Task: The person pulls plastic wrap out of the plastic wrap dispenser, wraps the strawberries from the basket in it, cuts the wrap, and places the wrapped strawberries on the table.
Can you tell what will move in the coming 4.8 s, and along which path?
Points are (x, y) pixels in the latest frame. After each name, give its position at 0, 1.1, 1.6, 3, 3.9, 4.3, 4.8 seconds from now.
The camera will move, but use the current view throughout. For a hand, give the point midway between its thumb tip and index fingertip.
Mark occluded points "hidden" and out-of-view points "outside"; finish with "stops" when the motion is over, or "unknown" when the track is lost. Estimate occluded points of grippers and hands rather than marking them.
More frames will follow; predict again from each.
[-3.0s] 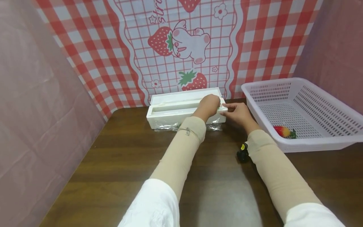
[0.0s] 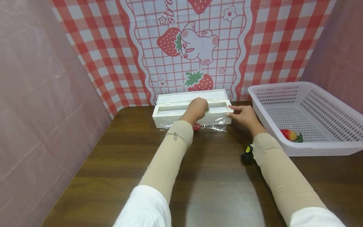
small green slide cutter: hidden (201, 111) (198, 112) (194, 112) (192, 112) (191, 112) hidden
left hand: (208, 111) (201, 112) (199, 112) (196, 112) stops

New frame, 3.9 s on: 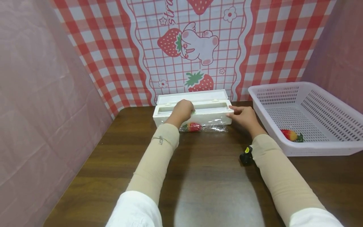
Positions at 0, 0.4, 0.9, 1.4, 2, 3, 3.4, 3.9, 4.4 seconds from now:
left hand: (194, 113) (194, 113) (193, 113) (190, 113) (186, 113) (182, 112) (181, 113) (179, 113) (177, 113)

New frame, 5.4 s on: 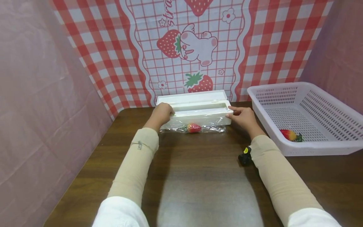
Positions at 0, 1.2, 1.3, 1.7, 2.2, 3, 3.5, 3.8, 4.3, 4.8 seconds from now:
sheet of clear plastic wrap: (194, 127) (194, 127) (194, 127) (194, 127) (194, 127) (194, 127) (194, 127) (194, 127) (196, 127) (205, 128)
left hand: (175, 114) (173, 114) (173, 114) (172, 114) (170, 114) (162, 114) (160, 114) (160, 114) (187, 126) (198, 130)

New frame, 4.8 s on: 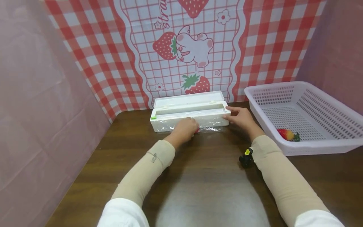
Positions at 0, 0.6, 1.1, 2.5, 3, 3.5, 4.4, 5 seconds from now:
red and yellow strawberry: (197, 130) (197, 135) (200, 144) (197, 144) (198, 141) (198, 139) (199, 139) (201, 136)
sheet of clear plastic wrap: (201, 129) (201, 132) (199, 141) (197, 144) (197, 142) (197, 140) (203, 141) (205, 137)
left hand: (196, 132) (196, 136) (201, 146) (197, 141) (196, 140) (195, 141) (200, 137) (203, 137)
right hand: (228, 111) (217, 115) (207, 144) (204, 140) (203, 137) (208, 137) (215, 133) (217, 132)

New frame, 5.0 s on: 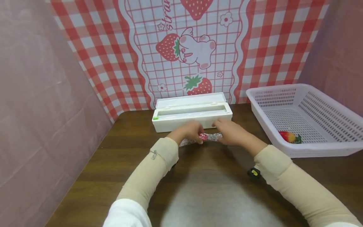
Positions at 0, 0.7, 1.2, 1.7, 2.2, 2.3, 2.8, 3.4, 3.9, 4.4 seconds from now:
red and yellow strawberry: (202, 137) (209, 125) (211, 119) (211, 120) (208, 124) (208, 124) (209, 123) (207, 122) (204, 124) (204, 124)
sheet of clear plastic wrap: (206, 137) (210, 125) (213, 119) (213, 120) (210, 124) (210, 124) (210, 124) (204, 124) stops
left hand: (205, 138) (214, 128) (217, 120) (217, 120) (215, 124) (214, 124) (209, 120) (194, 117) (202, 116) (206, 120)
right hand: (218, 133) (220, 126) (218, 124) (213, 126) (216, 121) (216, 121) (217, 121) (218, 119) (214, 121) (214, 124)

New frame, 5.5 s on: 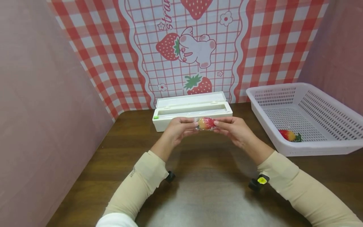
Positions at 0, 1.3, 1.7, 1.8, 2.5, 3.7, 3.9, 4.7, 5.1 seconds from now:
red and yellow strawberry: (206, 124) (198, 131) (190, 133) (189, 134) (173, 134) (149, 133) (144, 134) (136, 137) (133, 140)
sheet of clear plastic wrap: (205, 124) (200, 132) (192, 134) (191, 135) (174, 135) (151, 134) (146, 135) (138, 138) (135, 140)
left hand: (201, 122) (199, 132) (190, 135) (189, 135) (174, 136) (150, 135) (146, 135) (136, 138) (135, 141)
right hand: (218, 122) (217, 131) (220, 136) (220, 137) (222, 140) (222, 144) unknown

